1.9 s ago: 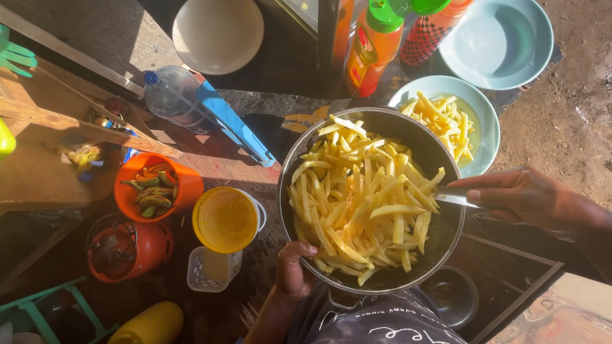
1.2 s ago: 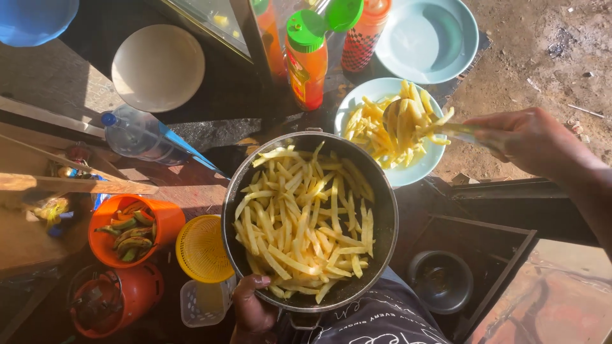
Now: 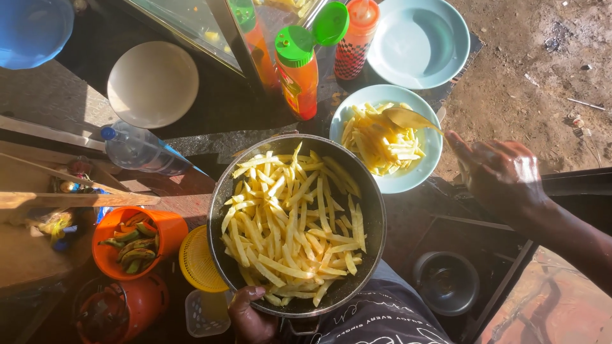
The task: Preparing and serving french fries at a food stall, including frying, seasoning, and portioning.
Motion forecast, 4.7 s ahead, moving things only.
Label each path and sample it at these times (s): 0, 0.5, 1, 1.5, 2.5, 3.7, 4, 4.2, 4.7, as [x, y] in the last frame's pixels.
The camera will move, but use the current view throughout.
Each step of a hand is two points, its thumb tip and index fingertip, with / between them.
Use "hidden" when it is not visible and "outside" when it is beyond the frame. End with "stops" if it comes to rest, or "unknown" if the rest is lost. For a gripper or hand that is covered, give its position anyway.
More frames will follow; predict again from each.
dark metal strainer pot of french fries: [296, 226] [327, 216] [341, 219] [341, 217] [379, 193] [433, 152] [452, 145] [460, 145] [496, 124]
large metal serving spoon: [430, 125] [391, 161] [361, 193] [394, 189] [439, 141] [491, 62] [496, 68] [527, 112] [507, 111]
left hand: [259, 289]/[257, 263] [287, 286]/[288, 277] [298, 290]/[304, 246] [289, 280]/[287, 281] [333, 262]/[340, 253] [417, 232]/[431, 231] [428, 231]/[426, 224] [415, 210]/[417, 215] [457, 177]/[458, 156]
right hand: [468, 154]/[450, 130] [428, 195]/[409, 169] [385, 199]/[372, 193] [421, 194]/[407, 186] [477, 142]/[455, 135] [538, 66]/[520, 56] [545, 77]/[524, 65] [575, 94]/[546, 93] [530, 97]/[504, 105]

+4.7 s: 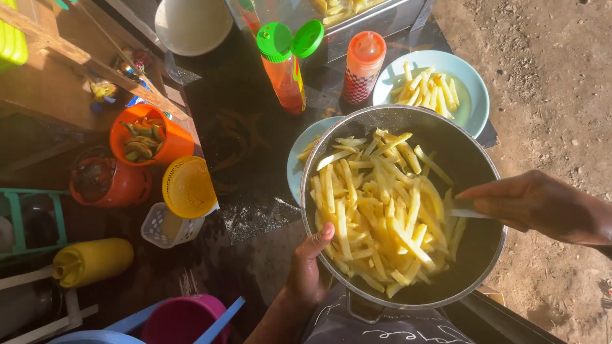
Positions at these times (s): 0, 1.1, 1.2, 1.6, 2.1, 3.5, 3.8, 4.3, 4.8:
dark metal strainer pot of french fries: [404, 205] [395, 197] [388, 196] [368, 210] [334, 202] [386, 203] [384, 207] [333, 213] [343, 204]
large metal serving spoon: [453, 208] [456, 172] [467, 159] [483, 97] [411, 139] [437, 176] [475, 132] [486, 83] [475, 86]
left hand: [333, 226]/[363, 214] [330, 234]/[342, 203] [327, 236]/[342, 209] [311, 251]/[323, 220] [290, 260]/[297, 229] [332, 255]/[337, 230] [322, 253]/[336, 215] [285, 268]/[282, 231] [297, 261]/[299, 222]
right hand: [478, 208]/[456, 201] [522, 169]/[498, 162] [537, 161]/[512, 152] [526, 102]/[513, 103] [463, 166]/[464, 167] [485, 173]/[463, 168] [537, 133]/[512, 126] [506, 90]/[497, 90] [521, 121]/[500, 99]

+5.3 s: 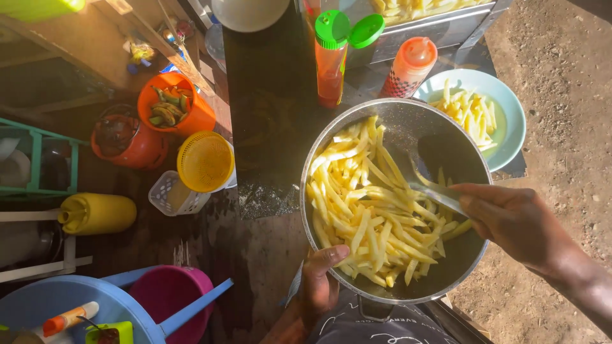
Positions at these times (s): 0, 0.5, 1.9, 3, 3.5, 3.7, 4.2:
dark metal strainer pot of french fries: [396, 201] [399, 205] [337, 198] [364, 192] [287, 188] [258, 190] [240, 180]
large metal serving spoon: [423, 190] [422, 179] [517, 99] [406, 196] [325, 202] [352, 208] [408, 182]
left hand: [348, 257]/[358, 234] [354, 265]/[353, 237] [290, 246]/[285, 211] [295, 231]/[314, 202] [216, 215]/[240, 191] [191, 211]/[220, 195] [173, 212]/[194, 176]
right hand: [465, 199]/[450, 192] [455, 188]/[439, 179] [538, 115]/[535, 120] [453, 194]/[434, 191] [371, 218]/[359, 213] [393, 236]/[388, 224] [422, 224]/[418, 205]

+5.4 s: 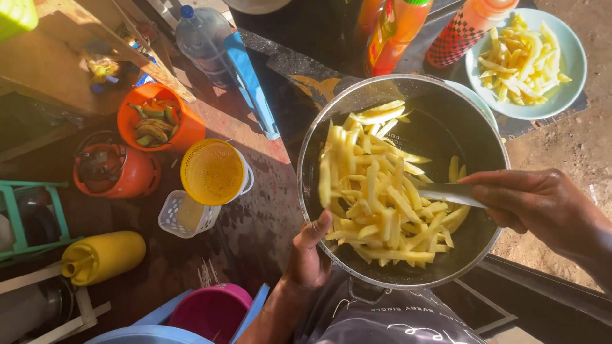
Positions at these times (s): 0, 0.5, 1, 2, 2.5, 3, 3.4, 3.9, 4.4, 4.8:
dark metal strainer pot of french fries: [404, 181] [401, 187] [323, 181] [370, 184] [399, 199] [363, 205] [312, 195] [315, 189] [332, 188] [409, 190]
large metal serving spoon: [426, 189] [460, 173] [495, 133] [450, 140] [408, 203] [506, 143] [502, 130] [512, 175] [529, 142] [427, 157]
left hand: [329, 211]/[361, 200] [324, 216]/[351, 209] [262, 226]/[277, 200] [301, 228]/[328, 209] [321, 231]/[350, 208] [291, 243]/[315, 220] [263, 251]/[268, 212] [264, 240]/[273, 209] [276, 241]/[276, 198] [349, 240]/[358, 202]
right hand: [480, 193]/[461, 187] [532, 184]/[511, 173] [528, 157]/[519, 144] [485, 184]/[476, 162] [461, 209]/[442, 204] [576, 160]/[562, 150] [544, 161]/[531, 145] [551, 211]/[544, 195] [579, 193]/[578, 181] [477, 177]/[465, 164]

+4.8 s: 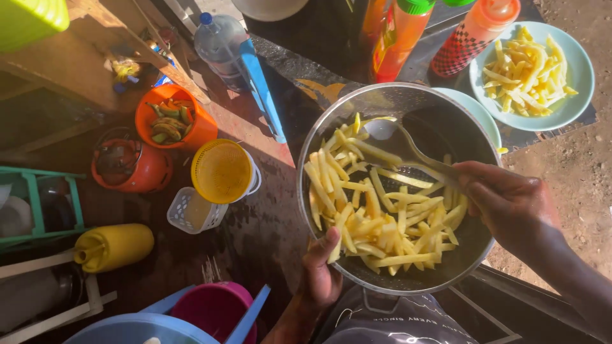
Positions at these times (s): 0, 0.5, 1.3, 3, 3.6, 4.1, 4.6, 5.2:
dark metal strainer pot of french fries: [399, 188] [432, 195] [528, 180] hidden hidden [298, 156] [248, 109] [210, 35]
large metal serving spoon: [422, 160] [418, 201] [505, 180] [608, 61] [609, 52] outside [396, 116] [293, 77]
left hand: [337, 232]/[350, 198] [363, 225]/[376, 203] [454, 190]/[452, 173] unknown
right hand: [469, 181]/[459, 168] [460, 204]/[443, 200] [575, 180]/[547, 176] outside outside outside [447, 169]/[438, 153] [324, 69]/[321, 67]

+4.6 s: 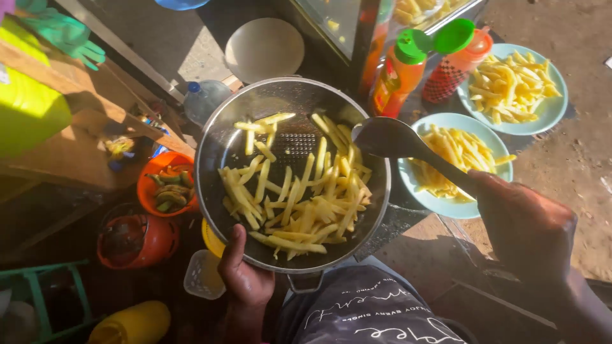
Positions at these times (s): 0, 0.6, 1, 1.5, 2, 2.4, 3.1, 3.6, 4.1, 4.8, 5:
dark metal strainer pot of french fries: [293, 175] [234, 113] [219, 49] [225, 83] [163, 67] [166, 63] [224, 74] [201, 71] [159, 54] [188, 56] [188, 58]
large metal serving spoon: [426, 153] [310, 132] [230, 89] [237, 74] [282, 36] outside [231, 44] [234, 50] [284, 45] [228, 6] [244, 46]
left hand: [237, 227]/[238, 192] [173, 124]/[190, 122] [183, 112]/[170, 90] [188, 144]/[168, 119] [117, 95]/[131, 92] [129, 93]/[135, 92] [192, 124]/[194, 118] [167, 113]/[168, 107] [125, 89]/[128, 88] [158, 96]/[160, 93] [171, 104]/[173, 102]
right hand: [487, 192]/[477, 180] [340, 121]/[335, 119] [252, 81]/[252, 86] [265, 63]/[265, 69] [298, 33]/[299, 36] [274, 7]/[268, 2] [243, 43]/[243, 46] [252, 49]/[252, 52] [297, 43]/[297, 44] [247, 31]/[237, 14] [259, 51]/[257, 54]

